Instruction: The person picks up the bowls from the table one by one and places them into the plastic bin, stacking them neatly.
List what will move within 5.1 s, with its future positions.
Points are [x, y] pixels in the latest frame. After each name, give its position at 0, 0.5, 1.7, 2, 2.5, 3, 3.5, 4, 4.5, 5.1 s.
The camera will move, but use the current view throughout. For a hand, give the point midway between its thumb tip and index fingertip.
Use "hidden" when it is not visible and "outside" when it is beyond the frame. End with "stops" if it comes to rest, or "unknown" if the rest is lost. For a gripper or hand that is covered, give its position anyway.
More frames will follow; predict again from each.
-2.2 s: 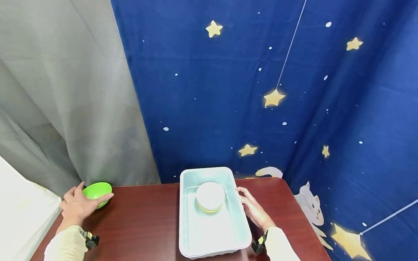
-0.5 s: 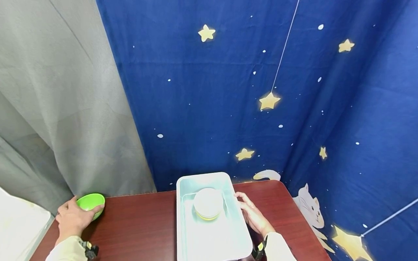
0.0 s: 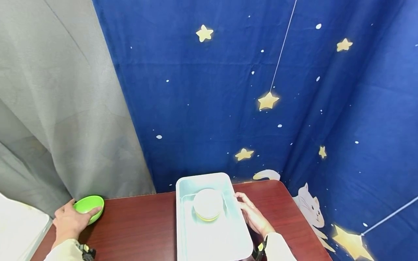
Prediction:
green plastic bowl: [89, 208] [91, 207] [94, 210] [95, 210] [96, 210] [97, 209] [109, 207] [115, 204] [118, 204] [120, 204]
left hand: [81, 205] [87, 206] [89, 212] [88, 212] [91, 212] [93, 209] [105, 206] [112, 204] [118, 202] [120, 201]

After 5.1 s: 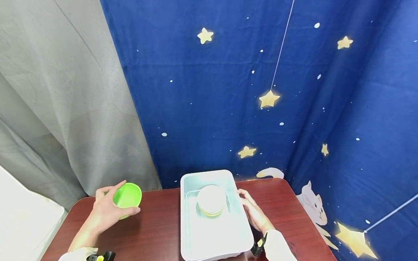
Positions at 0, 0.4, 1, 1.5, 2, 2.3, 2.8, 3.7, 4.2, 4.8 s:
green plastic bowl: [127, 197] [136, 195] [146, 190] [156, 185] [170, 181] [179, 178] [194, 175] [209, 175] [213, 179] [215, 186]
left hand: [127, 195] [136, 193] [147, 188] [158, 183] [171, 180] [181, 177] [195, 175] [211, 175] [215, 180] [216, 185]

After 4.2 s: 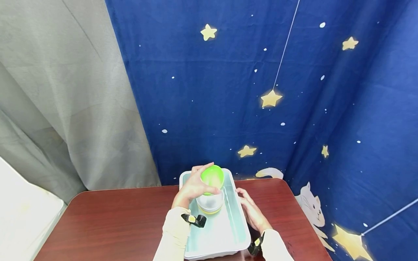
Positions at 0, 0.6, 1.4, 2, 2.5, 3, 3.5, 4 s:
green plastic bowl: [212, 178] [214, 184] [214, 189] [215, 189] [213, 191] [213, 193] stops
left hand: [214, 178] [215, 184] [214, 189] [215, 190] [214, 191] stops

